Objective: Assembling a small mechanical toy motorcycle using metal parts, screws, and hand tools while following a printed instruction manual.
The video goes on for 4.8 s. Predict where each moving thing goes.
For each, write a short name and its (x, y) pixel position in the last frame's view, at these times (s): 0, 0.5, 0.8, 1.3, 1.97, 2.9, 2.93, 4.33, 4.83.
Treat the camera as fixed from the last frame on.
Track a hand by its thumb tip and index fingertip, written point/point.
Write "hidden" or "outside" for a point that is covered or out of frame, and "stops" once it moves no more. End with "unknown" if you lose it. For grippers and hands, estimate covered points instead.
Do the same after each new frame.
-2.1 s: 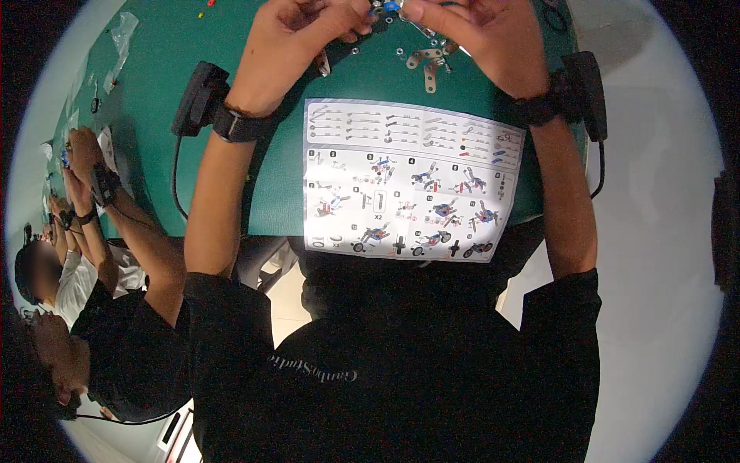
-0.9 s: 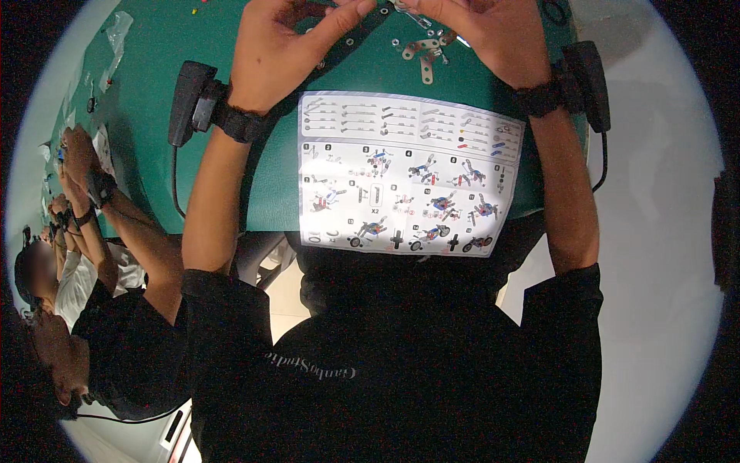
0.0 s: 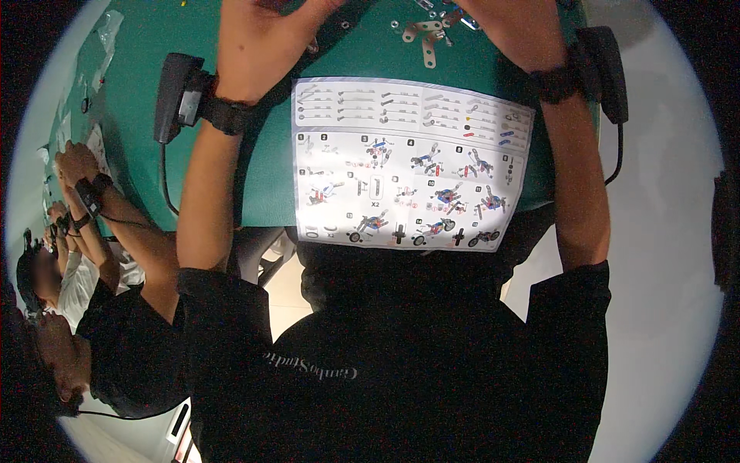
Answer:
left hand: outside outside (81, 104)/(75, 76) (86, 163)/(78, 141) outside outside outside outside outside

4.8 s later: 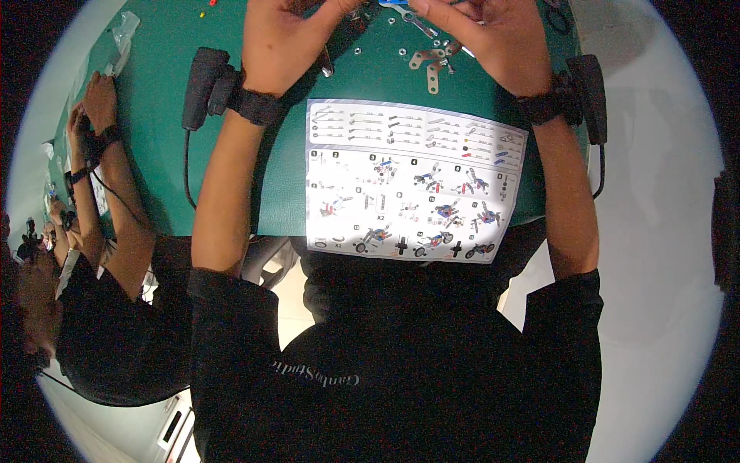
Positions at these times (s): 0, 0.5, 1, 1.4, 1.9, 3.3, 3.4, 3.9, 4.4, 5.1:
blue perforated strip: (393, 2) (402, 5) (410, 8) (414, 13) (405, 23) (421, 21) (417, 22) (410, 26) (411, 25) (425, 12)
small silver U-shaped bracket: hidden hidden (384, 3) (388, 24) (386, 28) (391, 38) (391, 38) (391, 38) hidden hidden
left hand: (369, 3)/outside (375, 6)/outside (386, 23)/(391, 3) (389, 47)/(389, 26) (387, 46)/(388, 27) (387, 33)/(381, 30) (392, 28)/(388, 24) (388, 29)/(385, 23) (396, 32)/(393, 25) (420, 68)/(423, 56)
right hand: (425, 15)/(432, 0) (427, 12)/outside (433, 7)/(443, 2) (436, 12)/(446, 2) (429, 30)/(450, 32) (442, 23)/(455, 17) (440, 25)/(453, 20) (432, 28)/(443, 21) (430, 28)/(442, 21) (447, 17)/(457, 14)

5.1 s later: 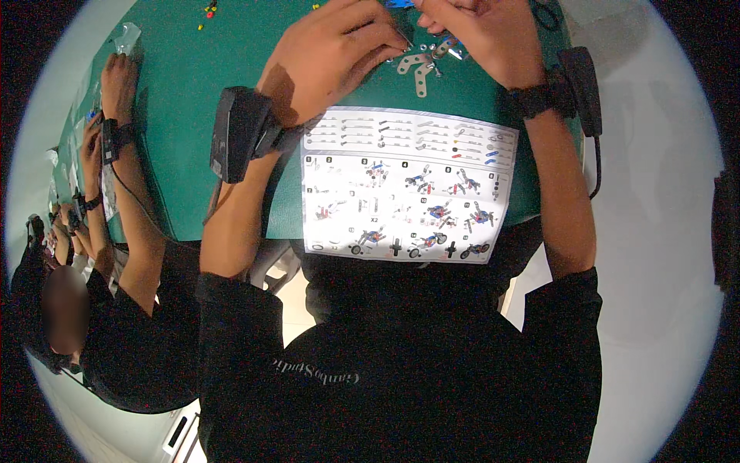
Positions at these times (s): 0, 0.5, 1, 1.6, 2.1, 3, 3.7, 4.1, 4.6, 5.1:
blue perforated strip: (400, 3) (398, 1) (398, 2) (391, 11) (390, 8) (392, 1) (387, 4) (385, 6) stops
small silver screw: (406, 49) (396, 48) (402, 51) (383, 10) (381, 11) (369, 32) (373, 14) hidden hidden hidden
left hand: (398, 61)/(400, 49) (386, 59)/(390, 44) (395, 64)/(394, 50) (370, 22)/(372, 13) (372, 31)/(370, 16) (364, 48)/(358, 33) (369, 29)/(364, 19) (371, 36)/(355, 13) (374, 34)/(366, 21) (371, 31)/(364, 21)
right hand: (422, 6)/(434, 3) (422, 5)/(432, 1) (421, 4)/outside (409, 14)/(423, 4) (410, 10)/(419, 2) (412, 4)/outside (416, 0)/outside (407, 7)/(417, 1) (406, 10)/(415, 4) (403, 12)/(412, 4)

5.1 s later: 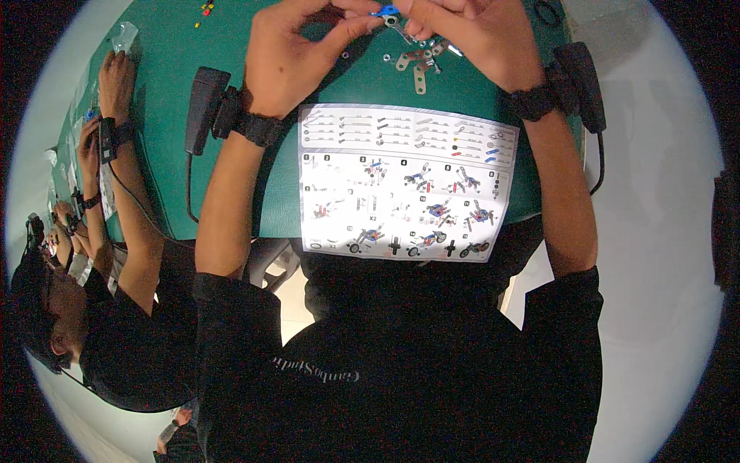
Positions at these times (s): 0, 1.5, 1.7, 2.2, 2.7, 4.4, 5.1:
small silver U-shaped bracket: hidden hidden hidden hidden (367, 30) outside outside
left hand: (374, 32)/(367, 22) (380, 36)/(374, 23) (382, 34)/(376, 20) (382, 40)/(376, 27) (360, 43)/(355, 24) (362, 25)/(362, 14) (370, 33)/(371, 18)
right hand: (406, 14)/(415, 6) (399, 24)/(397, 22) (397, 23)/(392, 29) (402, 32)/(398, 37) (414, 12)/(410, 12) (401, 25)/(412, 11) (408, 24)/(410, 5)

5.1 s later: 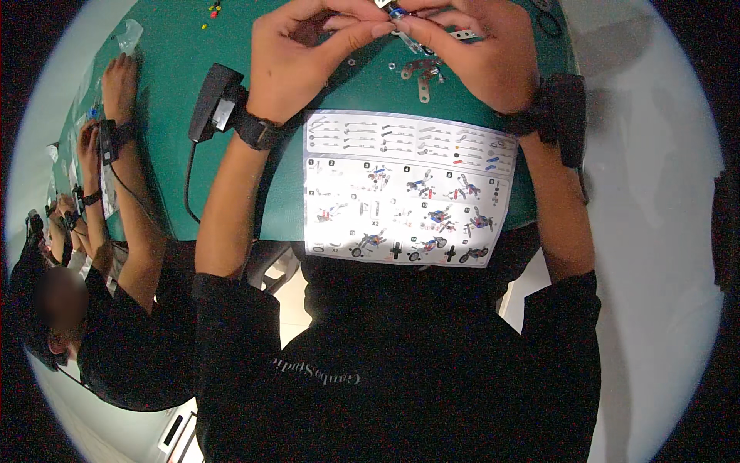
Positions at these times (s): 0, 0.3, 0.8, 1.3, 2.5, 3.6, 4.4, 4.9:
left hand: (376, 39)/(377, 25) (368, 31)/(370, 28) (371, 20)/(377, 7) (383, 35)/(384, 10) (369, 32)/(361, 11) (363, 23)/(351, 12) (368, 27)/(356, 15) (361, 25)/(346, 12)
right hand: (414, 31)/(416, 13) (410, 31)/(416, 11) (406, 35)/(416, 13) (406, 36)/(416, 12) (417, 33)/(421, 6) (416, 18)/outside (413, 22)/(405, 1) (406, 24)/outside

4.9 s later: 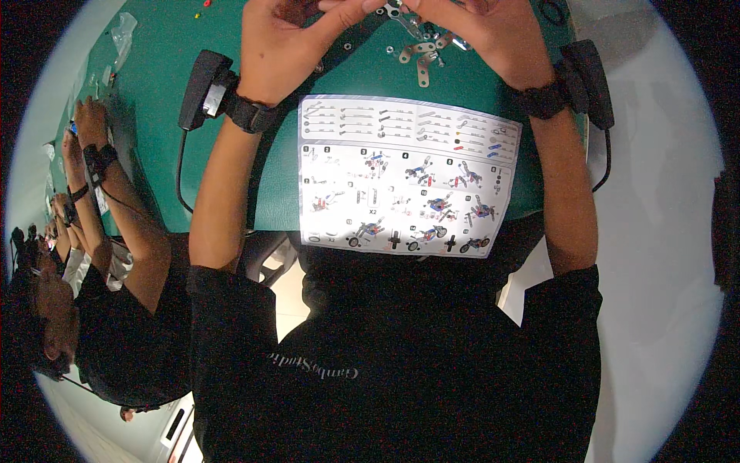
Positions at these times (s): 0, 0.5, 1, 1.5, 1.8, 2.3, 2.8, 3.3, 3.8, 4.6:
left hand: (371, 14)/(357, 1) (366, 3)/outside outside outside outside outside outside (382, 1)/outside (380, 4)/outside (384, 19)/outside
right hand: (414, 14)/outside (412, 16)/outside (398, 20)/outside (399, 15)/outside (400, 18)/outside (408, 20)/outside (426, 20)/outside (446, 24)/outside (436, 25)/outside (425, 12)/outside

